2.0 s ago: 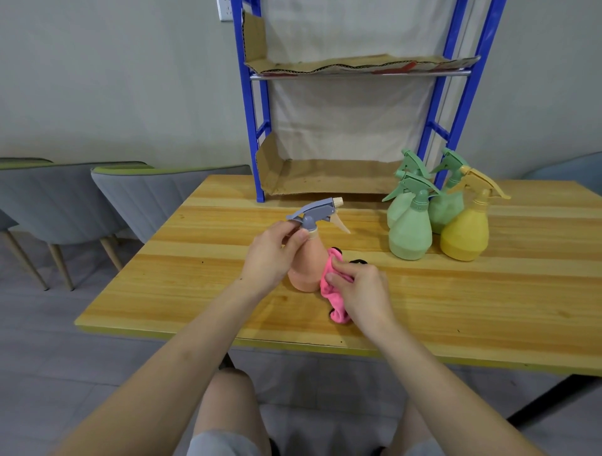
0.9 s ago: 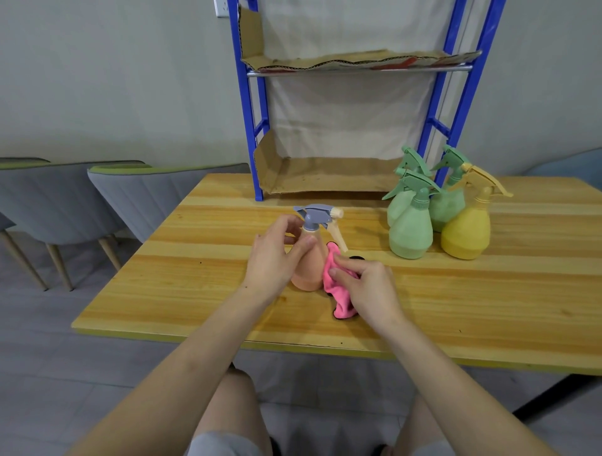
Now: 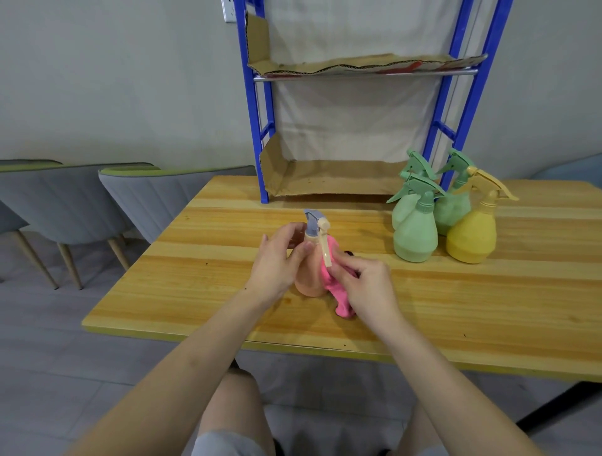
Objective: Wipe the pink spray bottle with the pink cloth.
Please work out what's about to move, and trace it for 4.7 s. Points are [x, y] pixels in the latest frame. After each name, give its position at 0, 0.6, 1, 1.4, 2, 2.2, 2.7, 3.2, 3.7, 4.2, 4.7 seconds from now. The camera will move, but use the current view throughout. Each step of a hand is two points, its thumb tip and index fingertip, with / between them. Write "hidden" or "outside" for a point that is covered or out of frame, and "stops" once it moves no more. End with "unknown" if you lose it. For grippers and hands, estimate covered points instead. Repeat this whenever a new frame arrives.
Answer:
left hand: [308, 238]/[306, 226] [310, 237]/[311, 227] [308, 240]/[309, 223] [302, 246]/[301, 233] [305, 240]/[306, 234] [307, 241]/[306, 234] [306, 243]/[302, 225] [312, 247]/[308, 237] [308, 249]/[304, 236] [319, 246]/[312, 230] [310, 245]/[305, 230]
right hand: [330, 266]/[329, 250] [335, 271]/[334, 258] [340, 259]/[342, 241] [329, 266]/[326, 255] [327, 270]/[327, 255] [330, 277]/[329, 262] [332, 277]/[332, 264] [333, 269]/[331, 261] [329, 257]/[326, 246] [327, 249]/[325, 241] [329, 262]/[326, 262]

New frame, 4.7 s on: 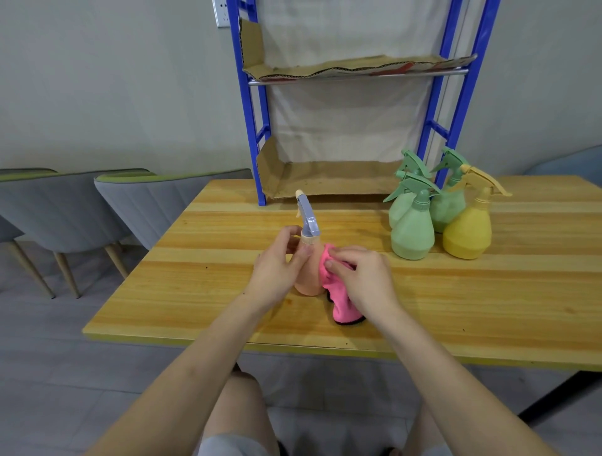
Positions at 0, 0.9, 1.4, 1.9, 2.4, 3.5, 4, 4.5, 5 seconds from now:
pink spray bottle: [309, 258] [316, 259] [304, 250] [299, 227] [321, 226] [320, 223] [321, 218] [321, 221] [315, 218]
pink cloth with black trim: [340, 287] [346, 294] [359, 276] [342, 255] [356, 271] [347, 263] [346, 247] [350, 245] [347, 266]
left hand: [308, 246]/[303, 232] [310, 244]/[312, 231] [295, 232]/[295, 222] [278, 209]/[293, 208] [294, 201]/[310, 196] [312, 199]/[308, 192] [311, 201]/[319, 204] [304, 221]/[320, 217] [324, 214]/[307, 194]
right hand: [328, 262]/[325, 262] [338, 274]/[334, 273] [364, 251]/[357, 242] [353, 240]/[336, 234] [382, 224]/[351, 218] [375, 220]/[355, 206] [355, 228]/[356, 202] [348, 238]/[357, 206] [364, 218]/[345, 214]

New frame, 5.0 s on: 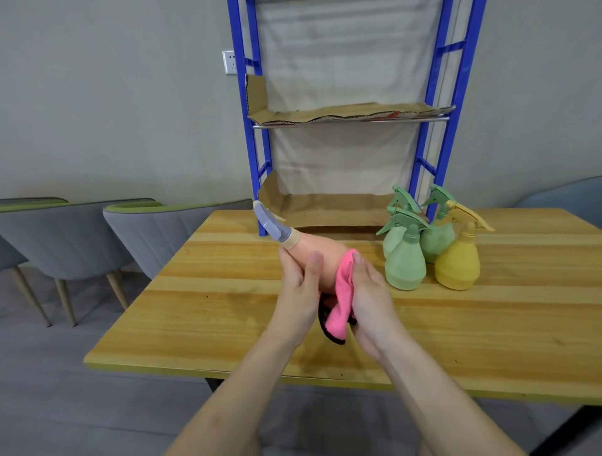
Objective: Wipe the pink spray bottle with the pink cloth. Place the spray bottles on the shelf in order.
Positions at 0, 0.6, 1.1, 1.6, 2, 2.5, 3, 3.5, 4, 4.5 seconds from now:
pink spray bottle: [310, 252] [332, 238] [356, 242] stops
pink cloth with black trim: [340, 297] [372, 296] [407, 290] [385, 292] [274, 287] [167, 301] [168, 333] [155, 337] stops
left hand: [318, 248]/[303, 230] [341, 234]/[328, 227] [365, 241]/[348, 224] [341, 236]/[331, 228] [220, 280]/[223, 276] [103, 327]/[107, 321] [104, 338]/[107, 332] [202, 291]/[202, 280] [343, 243]/[342, 233] [364, 241]/[350, 227]
right hand: [356, 252]/[338, 247] [378, 268]/[372, 260] [422, 258]/[415, 244] [391, 271]/[394, 261] [259, 272]/[263, 260] [130, 294]/[136, 297] [143, 345]/[134, 328] [255, 299]/[250, 289] [412, 243]/[410, 231] [403, 232]/[413, 214]

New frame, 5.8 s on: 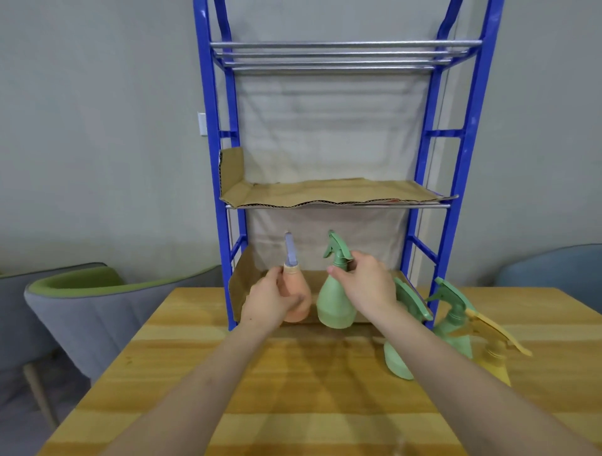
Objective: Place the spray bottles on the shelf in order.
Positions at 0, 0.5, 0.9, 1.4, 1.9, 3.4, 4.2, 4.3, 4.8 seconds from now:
green spray bottle: [337, 291] [332, 279] stops
green spray bottle with round sticker: [401, 346] [401, 346] [401, 346] [401, 346] [401, 346] [401, 346] [398, 345] [397, 343] [384, 345]
left hand: [302, 295]/[282, 268] [296, 286]/[279, 261] [301, 292]/[280, 264] [301, 291]/[280, 267] [301, 289]/[280, 267] [304, 293]/[287, 270] [324, 312]/[320, 305] [325, 313]/[321, 306] [323, 317]/[322, 314]
right hand: [329, 264]/[341, 269] [325, 263]/[338, 258] [319, 285]/[339, 268] [318, 283]/[336, 268] [320, 284]/[337, 268] [358, 277]/[361, 271] [395, 316]/[402, 281] [392, 323]/[403, 298] [375, 336]/[389, 313]

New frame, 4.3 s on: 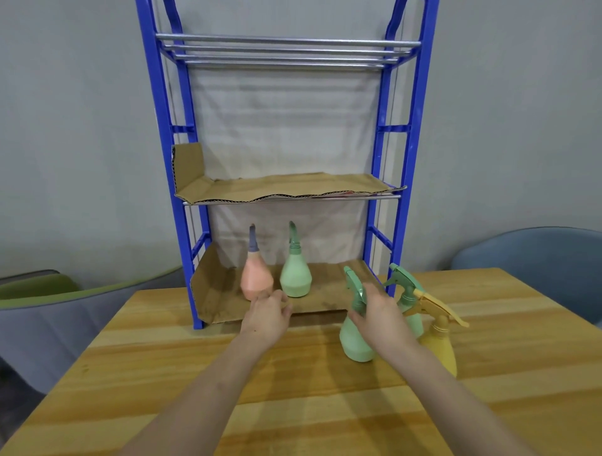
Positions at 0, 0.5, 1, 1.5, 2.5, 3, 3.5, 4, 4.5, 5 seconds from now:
green spray bottle with round sticker: [357, 327] [346, 330] [336, 292] [333, 267] stops
yellow spray bottle: [438, 340] [438, 340] [438, 340] [438, 340] [438, 340] [438, 340] [438, 340] [438, 340] [442, 353] [398, 341]
left hand: [289, 304]/[286, 298] [288, 308]/[287, 305] [284, 307]/[286, 301] [292, 303]/[291, 305] [300, 309]/[291, 304] [300, 307]/[292, 303] [302, 305]/[296, 301] [389, 330]/[385, 323] [452, 341]/[427, 326] [400, 322]/[389, 312]
right hand: [351, 308]/[361, 284] [336, 322]/[349, 299] [321, 300]/[347, 278] [322, 270]/[342, 256] [325, 274]/[343, 256] [323, 272]/[343, 254] [337, 272]/[348, 253] [458, 306]/[456, 297] [459, 324]/[454, 328] [438, 310]/[439, 298]

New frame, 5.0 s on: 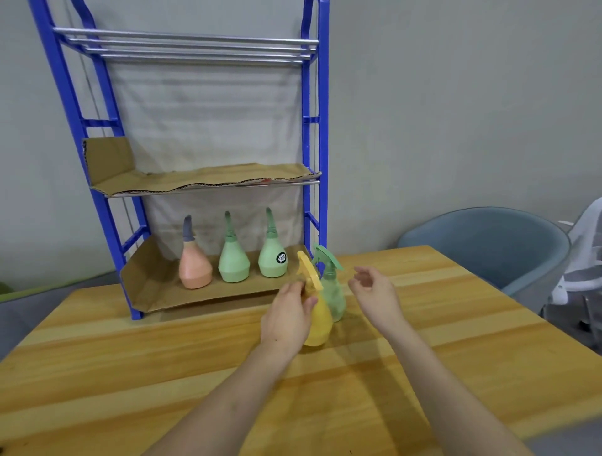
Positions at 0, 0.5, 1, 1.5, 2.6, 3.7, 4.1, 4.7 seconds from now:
green spray bottle: [330, 291] [324, 297] [313, 308] [274, 192] [242, 152] [247, 151] stops
yellow spray bottle: [315, 310] [258, 321] [255, 317] [182, 199] [198, 155] [190, 155] stops
left hand: [313, 292]/[306, 286] [251, 302]/[248, 300] [268, 341]/[241, 303] [206, 224]/[163, 182] [210, 165]/[189, 148] [200, 163]/[175, 146] stops
right hand: [351, 281]/[354, 270] [314, 305]/[330, 288] [294, 329]/[316, 290] [256, 220]/[285, 182] [227, 161]/[253, 148] [231, 161]/[258, 150] stops

